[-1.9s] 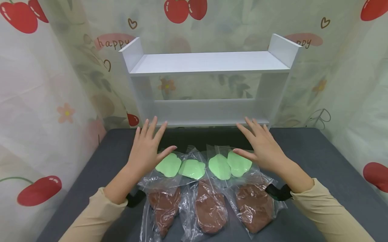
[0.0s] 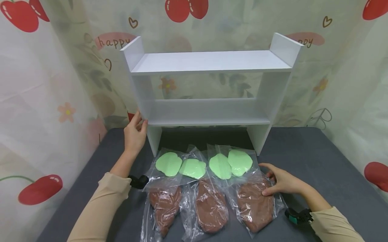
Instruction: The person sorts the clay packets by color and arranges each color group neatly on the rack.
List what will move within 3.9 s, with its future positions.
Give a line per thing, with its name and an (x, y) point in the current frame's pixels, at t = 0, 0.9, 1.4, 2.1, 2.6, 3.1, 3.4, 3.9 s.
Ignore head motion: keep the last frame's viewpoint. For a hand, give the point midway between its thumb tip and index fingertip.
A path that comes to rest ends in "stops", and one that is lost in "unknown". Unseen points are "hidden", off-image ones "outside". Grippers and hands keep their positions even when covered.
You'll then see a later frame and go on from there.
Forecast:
wide brown clay packet: (256, 204) (260, 202) (263, 196) (258, 183) (248, 172) (234, 159) (225, 147) (211, 121)
right hand: (258, 175) (260, 174) (262, 171) (261, 158) (253, 148) (241, 134) (235, 122) (226, 98)

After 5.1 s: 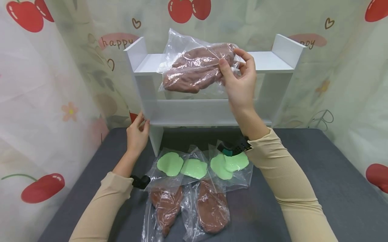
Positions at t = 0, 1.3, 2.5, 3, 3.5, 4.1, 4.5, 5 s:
wide brown clay packet: (197, 69) (172, 63) (165, 60) stops
right hand: (225, 57) (191, 65) (179, 81) (194, 120) (210, 157) (216, 184) (211, 190) (212, 191)

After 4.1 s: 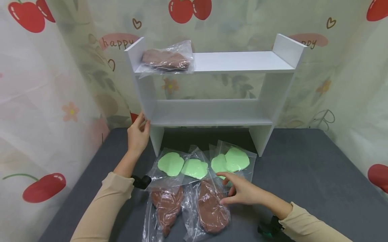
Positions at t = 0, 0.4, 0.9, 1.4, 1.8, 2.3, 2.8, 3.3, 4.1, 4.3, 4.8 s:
oval brown clay packet: (213, 207) (214, 207) (214, 207) (214, 207) (216, 208) (214, 207) (211, 208) (209, 205) (213, 171) (215, 165) (222, 146)
right hand: (217, 184) (212, 190) (213, 191) (214, 191) (215, 192) (212, 193) (210, 194) (212, 191) (220, 165) (222, 160) (229, 146)

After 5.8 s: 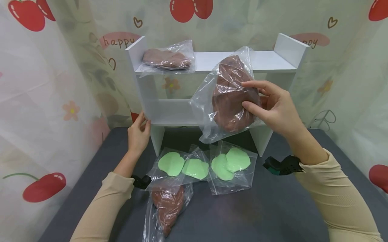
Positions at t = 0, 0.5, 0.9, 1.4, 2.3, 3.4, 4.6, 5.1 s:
oval brown clay packet: (234, 95) (230, 73) (226, 64) (226, 59) (217, 61) stops
right hand: (242, 97) (236, 70) (232, 60) (232, 51) (226, 53) (239, 83) (195, 179) (191, 184)

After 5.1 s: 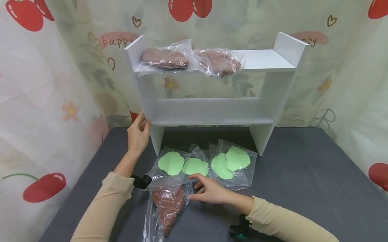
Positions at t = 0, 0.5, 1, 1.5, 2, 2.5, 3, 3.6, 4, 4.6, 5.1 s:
tapered brown clay packet: (168, 205) (167, 205) (169, 205) (173, 208) (181, 211) (190, 199) (198, 175) (208, 148) (215, 142) (227, 124) (241, 98)
right hand: (188, 185) (182, 185) (180, 186) (185, 187) (188, 192) (196, 180) (206, 159) (221, 140) (227, 135) (244, 120) (263, 99)

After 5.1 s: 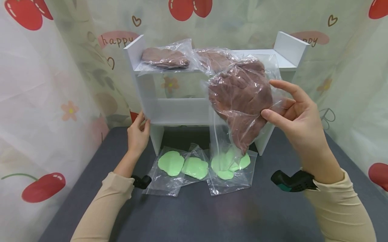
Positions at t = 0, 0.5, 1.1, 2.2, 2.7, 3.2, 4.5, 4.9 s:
tapered brown clay packet: (241, 98) (263, 59) (276, 38) (266, 54) (261, 55) stops
right hand: (264, 99) (286, 62) (296, 34) (271, 50) (267, 57) (272, 62) (251, 134) (251, 149)

